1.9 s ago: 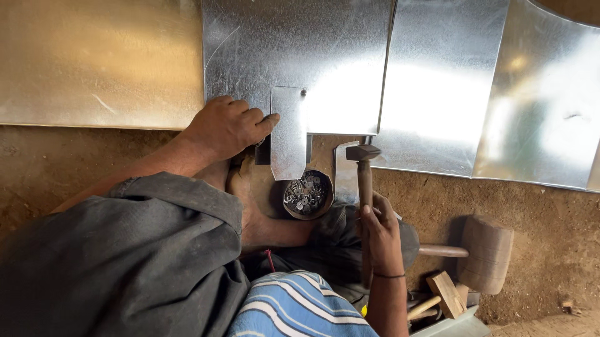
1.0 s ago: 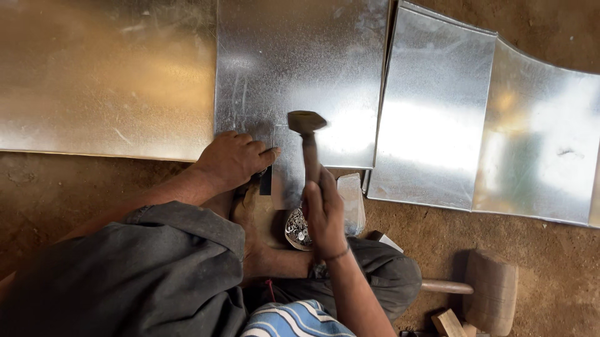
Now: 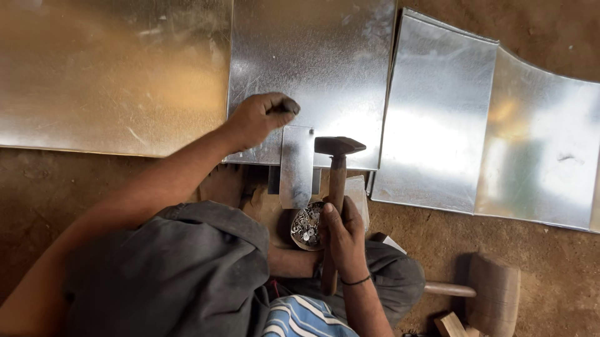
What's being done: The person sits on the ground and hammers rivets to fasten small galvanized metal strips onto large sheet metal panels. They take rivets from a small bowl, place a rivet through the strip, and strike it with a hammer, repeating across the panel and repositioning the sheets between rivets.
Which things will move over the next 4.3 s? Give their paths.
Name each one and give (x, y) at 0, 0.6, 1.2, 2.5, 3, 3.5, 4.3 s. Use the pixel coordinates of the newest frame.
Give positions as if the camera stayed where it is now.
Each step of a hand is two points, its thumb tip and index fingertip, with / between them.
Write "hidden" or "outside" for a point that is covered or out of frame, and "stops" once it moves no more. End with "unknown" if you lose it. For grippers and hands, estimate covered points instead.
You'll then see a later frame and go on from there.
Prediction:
steel hammer with wooden handle: (337, 192) (330, 173) (340, 167) (379, 164) (325, 175) (318, 176) (316, 170)
small dark metal punch: (290, 106) (281, 119) (292, 128) (273, 179) stops
left hand: (291, 115)/(292, 111) (293, 129)/(294, 114) (299, 141)/(300, 127) (262, 185)/(280, 162) (263, 187)/(281, 165) (268, 186)/(282, 160) (280, 183)/(280, 163)
right hand: (329, 204)/(325, 202) (333, 189)/(329, 198) (346, 197)/(345, 209) (373, 204)/(356, 215) (333, 203)/(326, 218) (324, 190)/(320, 208) (324, 191)/(322, 205)

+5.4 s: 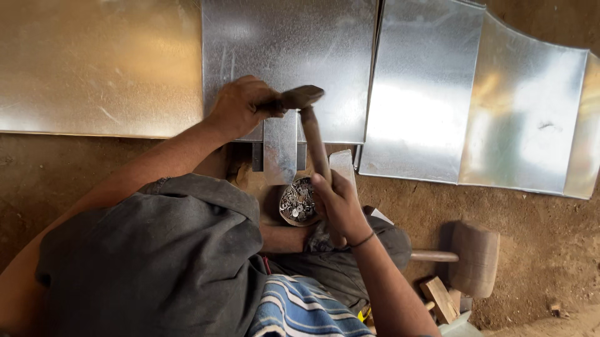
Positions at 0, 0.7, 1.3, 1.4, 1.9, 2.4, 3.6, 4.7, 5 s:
steel hammer with wooden handle: (318, 152) (349, 161) (340, 166) (347, 188) (530, 299) (412, 281) (383, 271) (384, 280) (390, 243)
small dark metal punch: (271, 104) (253, 56) (266, 85) (266, 112) (251, 126) (243, 140) hidden hidden hidden
small galvanized metal strip: (280, 146) (280, 146) (280, 146) (280, 146) (280, 146) (280, 146) (287, 145) (285, 96) (279, 91)
left hand: (280, 109)/(279, 99) (269, 72)/(270, 68) (276, 101)/(273, 92) (276, 125)/(274, 115) (258, 137)/(262, 127) (266, 151)/(257, 135) (265, 144)/(271, 122) (334, 57)/(319, 38) (319, 50)/(314, 32)
right hand: (326, 175)/(324, 190) (335, 185)/(326, 197) (331, 188)/(330, 203) (339, 210)/(339, 224) (442, 274)/(432, 265) (399, 283)/(402, 284) (292, 140)/(287, 119) (370, 287)/(387, 287) (382, 250)/(377, 242)

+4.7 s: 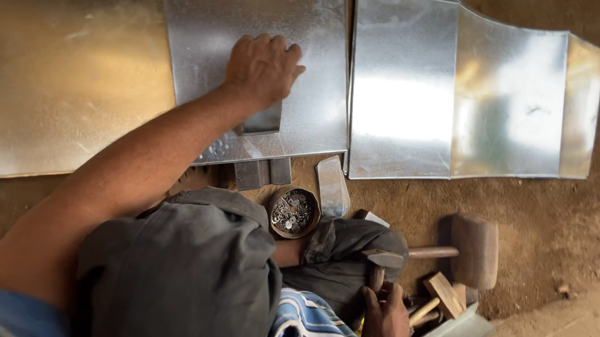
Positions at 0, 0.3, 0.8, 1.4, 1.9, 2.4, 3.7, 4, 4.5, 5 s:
steel hammer with wooden handle: (377, 281) (374, 247) (288, 160) (281, 159) (277, 155) (271, 159) (300, 203) (301, 205) (284, 210) (298, 127)
small galvanized metal strip: (262, 116) (259, 111) (258, 111) (260, 114) (259, 109) (260, 110) (259, 99) stops
left hand: (305, 76)/(289, 59) (292, 69)/(286, 52) (288, 72)/(281, 55) (291, 72)/(285, 56) (289, 71)/(283, 55) (290, 69)/(280, 51) (253, 16)/(248, 28) (251, 80)/(235, 72) (270, 57)/(233, 56) (267, 88)/(238, 60)
right hand: (366, 289)/(382, 287) (370, 252)/(366, 245) (294, 173)/(290, 181) (285, 170)/(284, 184) (288, 168)/(284, 183) (283, 175)/(277, 184) (295, 220)/(295, 220) (291, 225)/(295, 229) (279, 230)/(282, 228) (303, 136)/(298, 143)

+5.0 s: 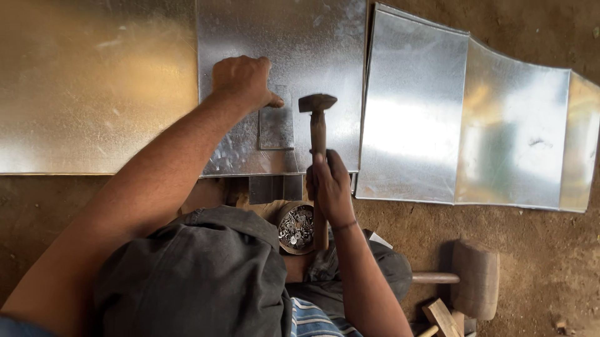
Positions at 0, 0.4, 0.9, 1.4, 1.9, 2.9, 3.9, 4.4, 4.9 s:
steel hammer with wooden handle: (319, 154) (308, 128) (325, 228) (275, 246) (267, 241) (283, 257) stops
small dark metal punch: hidden hidden hidden hidden hidden hidden (29, 129) outside hidden
large creased sheet metal panel: (164, 84) (164, 84) (164, 84) (97, 55) (44, 47) outside (139, 19) outside outside
left hand: (283, 108)/(257, 80) (283, 108)/(258, 77) (288, 90)/(254, 82) (248, 166)/(233, 160) (140, 145)/(130, 146) unknown
right hand: (317, 158)/(311, 164) (312, 125)/(305, 136) (322, 236)/(319, 238) (273, 261)/(283, 240) (286, 245)/(288, 231) (439, 149)/(455, 145) (387, 117)/(387, 129) (270, 66)/(271, 74) (98, 74)/(103, 74)

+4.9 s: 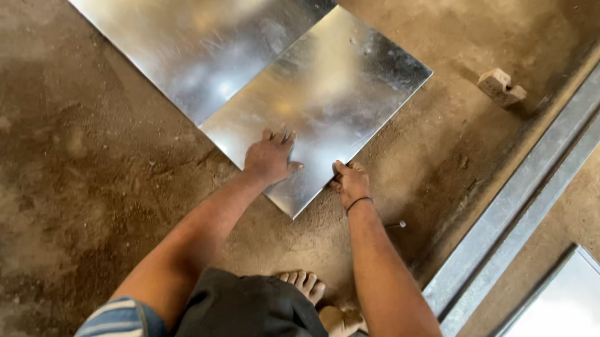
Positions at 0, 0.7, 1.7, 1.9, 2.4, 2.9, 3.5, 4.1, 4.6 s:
large creased sheet metal panel: (258, 75) (296, 106) outside stops
large creased sheet metal panel: (562, 304) (562, 304) outside outside outside outside outside outside outside
left hand: (306, 169)/(293, 127) (316, 201)/(310, 160) outside outside outside (398, 232)/(382, 231) (358, 206)/(331, 212) (391, 217)/(362, 227) (383, 228)/(368, 220)
right hand: (334, 158)/(336, 159) (377, 229)/(379, 215) outside outside outside outside outside outside outside

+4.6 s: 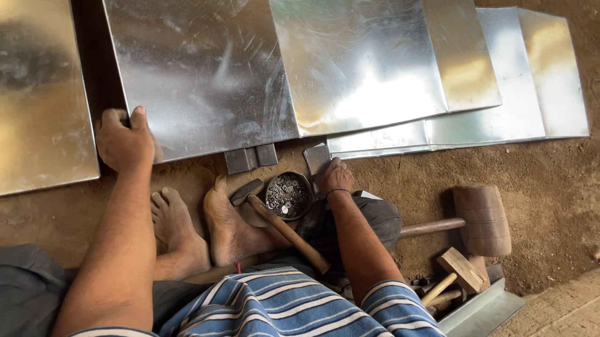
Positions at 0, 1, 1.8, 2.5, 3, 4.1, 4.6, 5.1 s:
large creased sheet metal panel: (323, 70) (334, 56) stops
small galvanized metal strip: (318, 161) (248, 150) (239, 146) (246, 152) stops
left hand: (141, 108)/(126, 116) (241, 127)/(233, 116) (236, 137)/(227, 111) (227, 149)/(233, 134) (228, 149)/(233, 134) (229, 149)/(232, 135) (230, 150)/(231, 133) (207, 159)/(231, 132)
right hand: (319, 171)/(334, 162) (260, 157)/(269, 156) (259, 166)/(259, 171) (264, 172)/(260, 172) (265, 171)/(260, 172) (263, 172)/(259, 172) (264, 172)/(260, 172) (292, 186)/(294, 188)

